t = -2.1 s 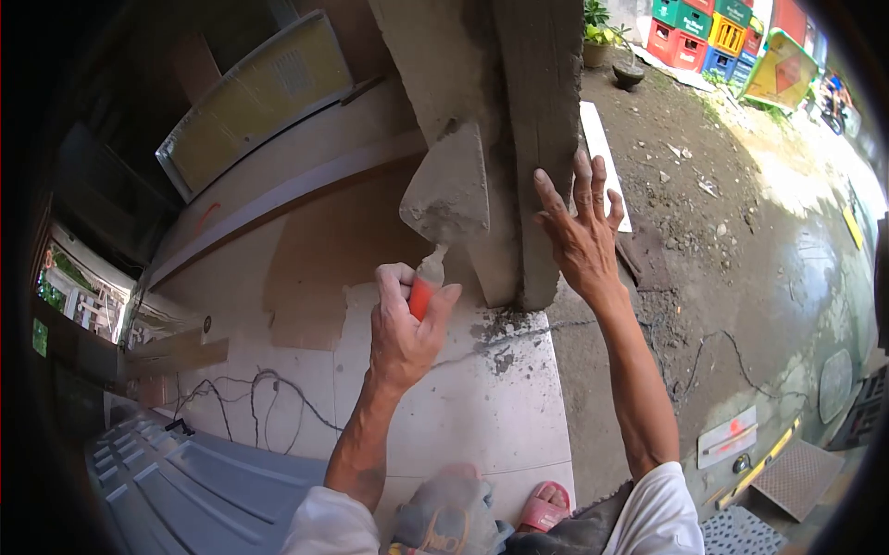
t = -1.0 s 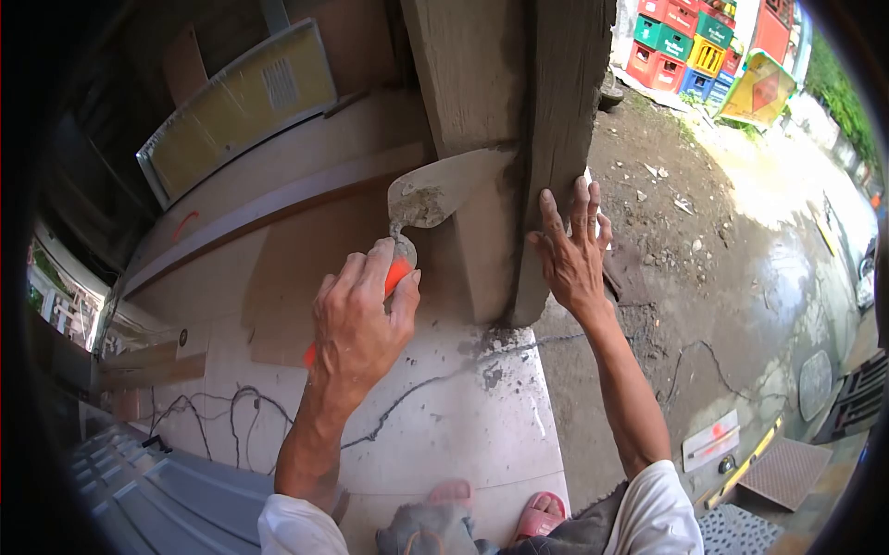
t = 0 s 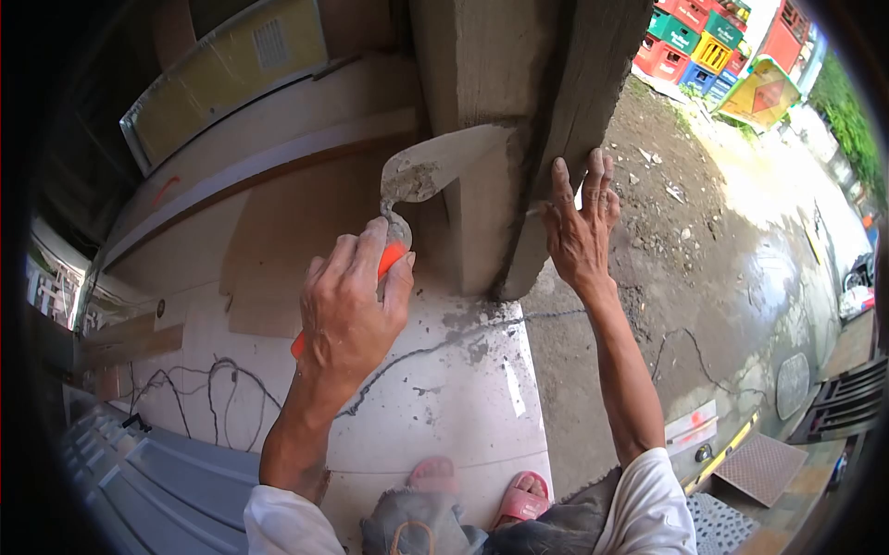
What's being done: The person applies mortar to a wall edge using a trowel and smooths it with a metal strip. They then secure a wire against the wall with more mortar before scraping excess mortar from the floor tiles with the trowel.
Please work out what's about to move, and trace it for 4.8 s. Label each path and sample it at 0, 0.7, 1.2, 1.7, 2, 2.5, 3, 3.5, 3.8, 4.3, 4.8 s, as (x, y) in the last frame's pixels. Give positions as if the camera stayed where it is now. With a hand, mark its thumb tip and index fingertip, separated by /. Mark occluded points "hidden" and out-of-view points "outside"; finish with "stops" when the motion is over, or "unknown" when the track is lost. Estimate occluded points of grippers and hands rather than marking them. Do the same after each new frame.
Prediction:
pointed trowel with orange handle: (411, 187) (423, 164) (430, 223) (433, 237) (439, 260) (502, 301) (549, 220) (550, 192) (545, 218) (529, 261) (519, 286)
left hand: (406, 261)/(387, 223) (416, 239)/(396, 203) (422, 286)/(409, 250) (428, 296)/(418, 265) (433, 312)/(425, 288) (476, 350)/(466, 337) (510, 250)/(503, 257) (516, 216)/(509, 232) (517, 246)/(503, 253) (501, 285)/(496, 289) (494, 306)/(492, 309)

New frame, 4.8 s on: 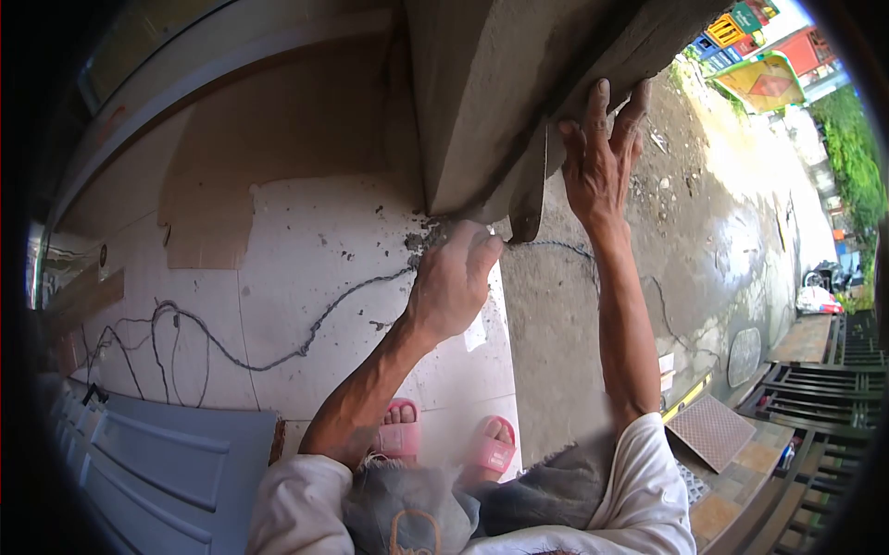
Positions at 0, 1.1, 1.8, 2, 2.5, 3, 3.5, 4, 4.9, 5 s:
pointed trowel with orange handle: (524, 215) (464, 280) (461, 290) (462, 292) (458, 294) (481, 273) (514, 224) (506, 227) (477, 257) (487, 248)
left hand: (491, 239)/(484, 240) (441, 304)/(439, 306) (439, 315)/(435, 317) (440, 316)/(436, 318) (437, 318)/(433, 320) (456, 304)/(454, 303) (479, 250)/(473, 253) (474, 249)/(470, 251) (456, 280)/(452, 286) (465, 277)/(459, 279)
right hand: (560, 126)/(586, 81) (528, 179)/(570, 144) (514, 196)/(549, 157) (510, 206)/(543, 168) (505, 215)/(527, 179) (516, 217)/(537, 182) (522, 204)/(538, 169) (523, 207)/(537, 164) (520, 199)/(539, 159) (520, 200)/(536, 161)

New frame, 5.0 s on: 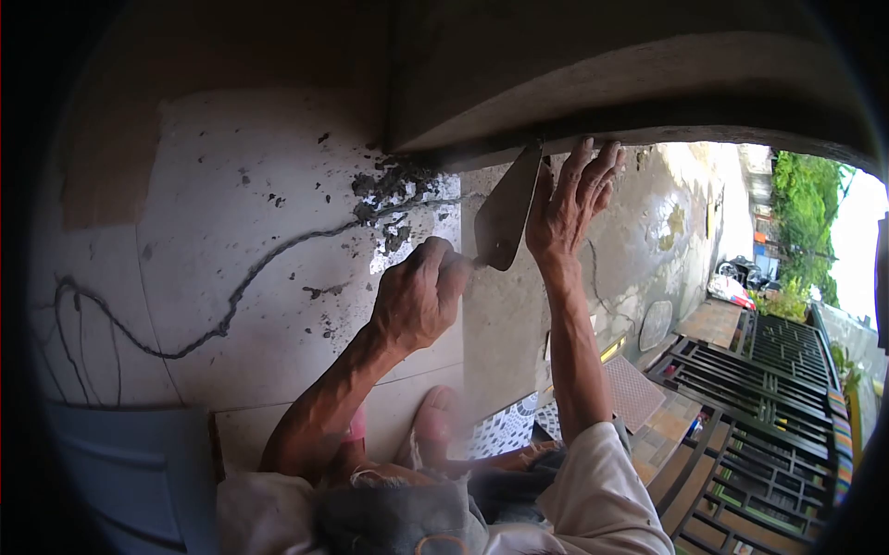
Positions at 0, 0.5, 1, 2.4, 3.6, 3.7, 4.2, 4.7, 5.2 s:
pointed trowel with orange handle: (499, 233) (550, 216) (491, 218) (451, 241) (450, 226) (447, 225) (446, 226) (444, 227) (438, 230)
left hand: (467, 268)/(453, 267) (501, 238)/(487, 237) (459, 241)/(447, 242) (440, 258)/(432, 258) (442, 239)/(429, 244) (439, 239)/(426, 243) (437, 238)/(425, 240) (436, 240)/(423, 240) (428, 239)/(414, 247)
right hand: (535, 171)/(579, 136) (534, 176)/(580, 131) (536, 168)/(578, 135) (462, 322)/(478, 288) (506, 161)/(551, 129) (513, 163)/(559, 128) (499, 169)/(552, 131) (487, 167)/(546, 134) (485, 164)/(539, 133)

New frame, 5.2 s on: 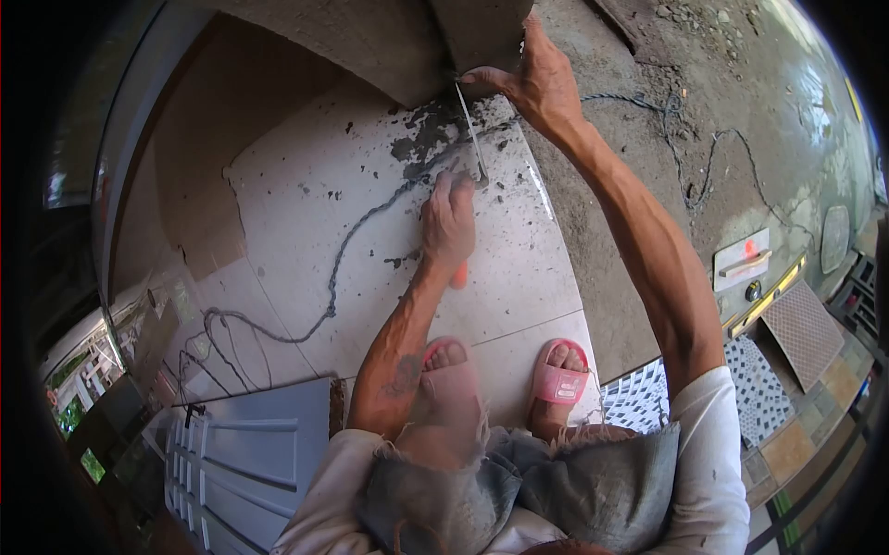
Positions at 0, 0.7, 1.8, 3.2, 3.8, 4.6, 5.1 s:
pointed trowel with orange handle: (479, 165) (410, 224) (383, 213) (410, 208) (369, 173) (453, 237) (477, 207)
long twisted dark wire: (417, 179) (417, 179) (489, 313) (505, 302) (500, 299) (498, 273) (498, 211)
left hand: (463, 181)/(463, 192) (397, 244)/(398, 255) (399, 247)/(381, 248) (416, 262)/(397, 246) (370, 218)/(353, 196) (442, 252)/(443, 260) (474, 215)/(468, 240)
right hand: (473, 74)/(518, 5) (469, 176)/(463, 136) (524, 283)/(506, 271) (529, 286)/(512, 274) (527, 284)/(509, 274) (519, 270)/(507, 251) (478, 272)/(476, 245)

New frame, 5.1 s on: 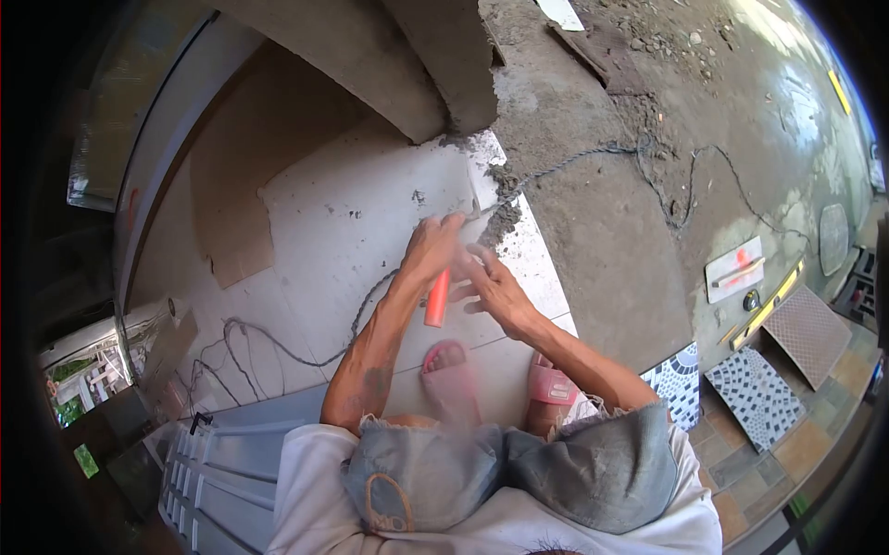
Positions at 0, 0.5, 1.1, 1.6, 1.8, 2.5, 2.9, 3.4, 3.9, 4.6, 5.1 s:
pointed trowel with orange handle: (465, 211) (456, 217) (431, 208) (467, 203) (466, 198) (460, 189) (459, 181) (458, 177) stops
left hand: (462, 215)/(459, 239) (449, 221)/(442, 243) (412, 219)/(400, 230) (456, 206)/(459, 235) (455, 202)/(457, 233) (450, 189)/(449, 223) (447, 181)/(448, 215) (448, 174)/(447, 206) (445, 171)/(446, 206) stops
right hand: (465, 257)/(467, 245) (443, 281)/(457, 257) (475, 240)/(458, 219) (444, 265)/(468, 238) (443, 261)/(464, 228) (428, 254)/(456, 214) (428, 247)/(454, 208) (420, 239)/(450, 200) (417, 236)/(449, 198) (418, 235)/(442, 197) (415, 235)/(434, 200)

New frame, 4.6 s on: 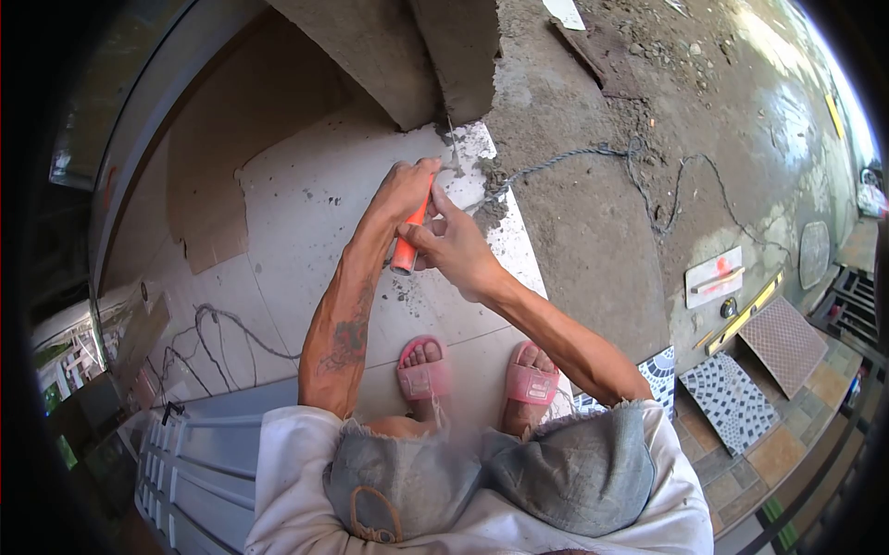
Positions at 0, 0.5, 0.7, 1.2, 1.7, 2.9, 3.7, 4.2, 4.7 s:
pointed trowel with orange handle: (449, 165) (449, 165) (447, 165) (445, 163) (441, 160) (423, 161) (329, 148) (339, 132) (354, 134)
left hand: (435, 159)/(428, 194) (432, 158)/(428, 193) (431, 157)/(429, 192) (428, 158)/(424, 190) (425, 158)/(418, 195) (386, 168)/(381, 215) (348, 200)/(326, 199) (360, 178)/(335, 178) (365, 177)/(346, 172)
right hand: (404, 228)/(430, 189) (401, 228)/(422, 191) (398, 230)/(418, 191) (393, 232)/(413, 190) (384, 239)/(411, 195) (349, 316)/(393, 216) (492, 307)/(499, 272) (492, 307)/(499, 273) unknown

